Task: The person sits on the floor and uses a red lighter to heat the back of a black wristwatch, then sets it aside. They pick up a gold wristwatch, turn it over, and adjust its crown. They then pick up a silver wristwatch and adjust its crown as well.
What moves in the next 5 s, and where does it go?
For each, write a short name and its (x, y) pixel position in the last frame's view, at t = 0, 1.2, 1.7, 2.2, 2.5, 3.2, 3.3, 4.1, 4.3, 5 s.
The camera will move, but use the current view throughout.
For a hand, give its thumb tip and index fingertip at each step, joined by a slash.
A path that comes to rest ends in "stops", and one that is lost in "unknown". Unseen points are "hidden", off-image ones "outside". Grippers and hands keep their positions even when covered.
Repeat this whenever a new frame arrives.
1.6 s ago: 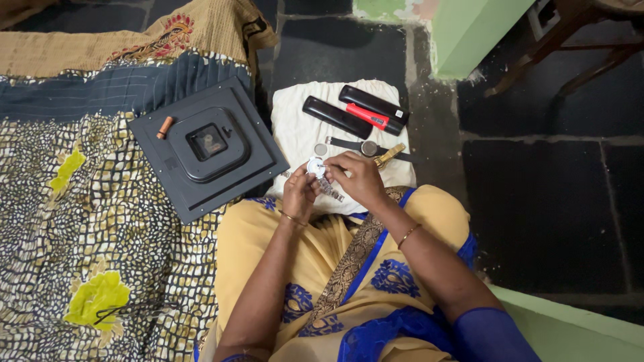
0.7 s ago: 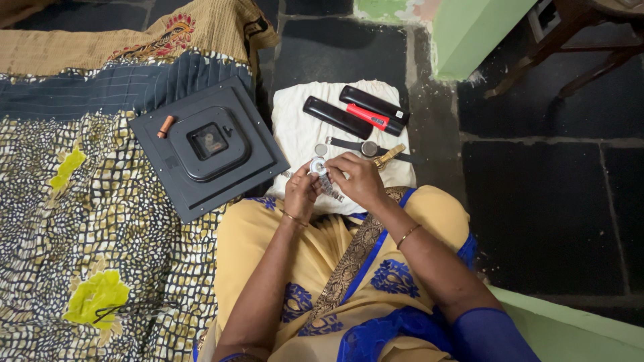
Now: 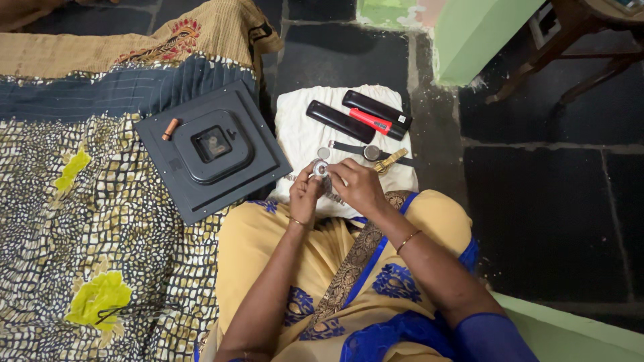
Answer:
thin metal pin tool: hidden hidden hidden hidden hidden (331, 166) (332, 166) (332, 168) (334, 167) (371, 139)
right hand: (332, 174)/(329, 170) (331, 174)/(331, 167) (333, 173)/(328, 167) (331, 174)/(327, 167) (331, 174)/(328, 167) (336, 169)/(333, 164) (337, 168)/(333, 163) (336, 169)/(333, 165) (335, 171)/(332, 164) (383, 138)/(377, 135)

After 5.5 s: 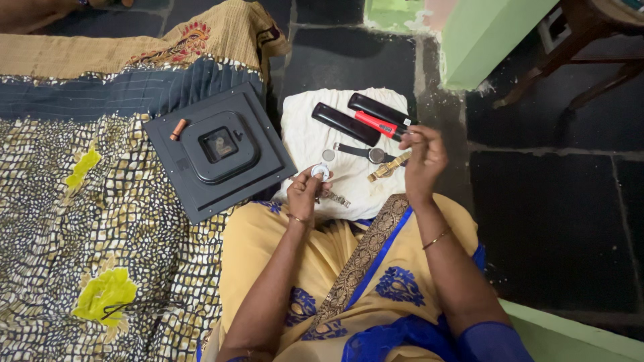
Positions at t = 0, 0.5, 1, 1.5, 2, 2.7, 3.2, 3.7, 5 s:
thin metal pin tool: (401, 136) (337, 161) (330, 167) (330, 169) (331, 168) (331, 168) hidden hidden (330, 167)
right hand: (416, 134)/(412, 130) (344, 162)/(343, 156) (334, 171)/(333, 165) (333, 171)/(333, 165) (334, 169)/(334, 164) (334, 169)/(335, 163) (330, 174)/(329, 166) (328, 172)/(327, 165) (335, 171)/(332, 166)

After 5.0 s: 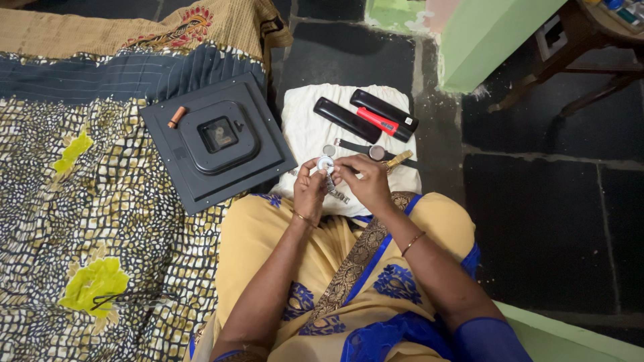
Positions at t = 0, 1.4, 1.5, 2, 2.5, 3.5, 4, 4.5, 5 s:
silver wristwatch: (325, 165) (325, 165) (325, 165) (324, 165) (327, 168) (331, 167) (336, 173) (346, 132) (349, 180)
thin metal pin tool: (334, 164) (331, 169) (331, 169) (331, 169) (338, 165) (345, 162) (355, 167) (367, 173) (383, 182)
left hand: (322, 169)/(322, 160) (322, 170)/(321, 161) (322, 171)/(321, 162) (321, 170)/(320, 161) (321, 171)/(323, 162) (320, 169)/(327, 169) (319, 171)/(325, 171) (339, 146)/(351, 121) (340, 187)/(351, 160)
right hand: (339, 168)/(337, 163) (337, 174)/(334, 165) (336, 173)/(334, 165) (335, 174)/(332, 167) (343, 167)/(339, 160) (350, 165)/(349, 157) (347, 176)/(344, 172) (357, 145)/(357, 135) (393, 185)/(393, 175)

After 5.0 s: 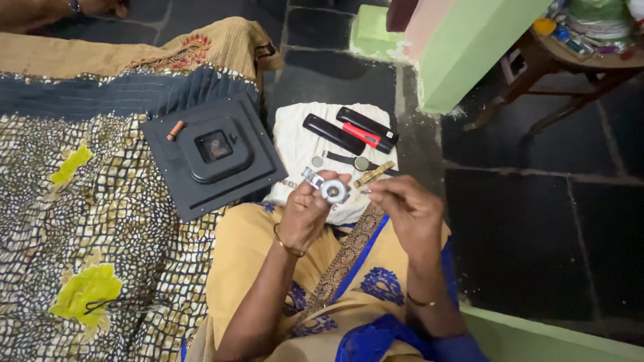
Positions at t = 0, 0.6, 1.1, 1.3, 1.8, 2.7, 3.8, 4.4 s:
silver wristwatch: (333, 191) (340, 210) (344, 208) (347, 210) (347, 208) (347, 207) (343, 201) (342, 203)
thin metal pin tool: (363, 191) (346, 213) (348, 210) (351, 211) (351, 208) (351, 206) (345, 208) (352, 206)
left hand: (324, 197)/(335, 173) (331, 218)/(346, 196) (338, 218)/(349, 194) (343, 222)/(351, 198) (343, 219)/(350, 192) (345, 222)/(348, 191) (344, 219)/(335, 194) (337, 216)/(333, 190)
right hand: (372, 194)/(372, 185) (353, 222)/(351, 211) (355, 217)/(353, 204) (357, 216)/(357, 206) (357, 213)/(358, 203) (356, 210)/(357, 200) (351, 213)/(354, 206) (359, 212)/(360, 202)

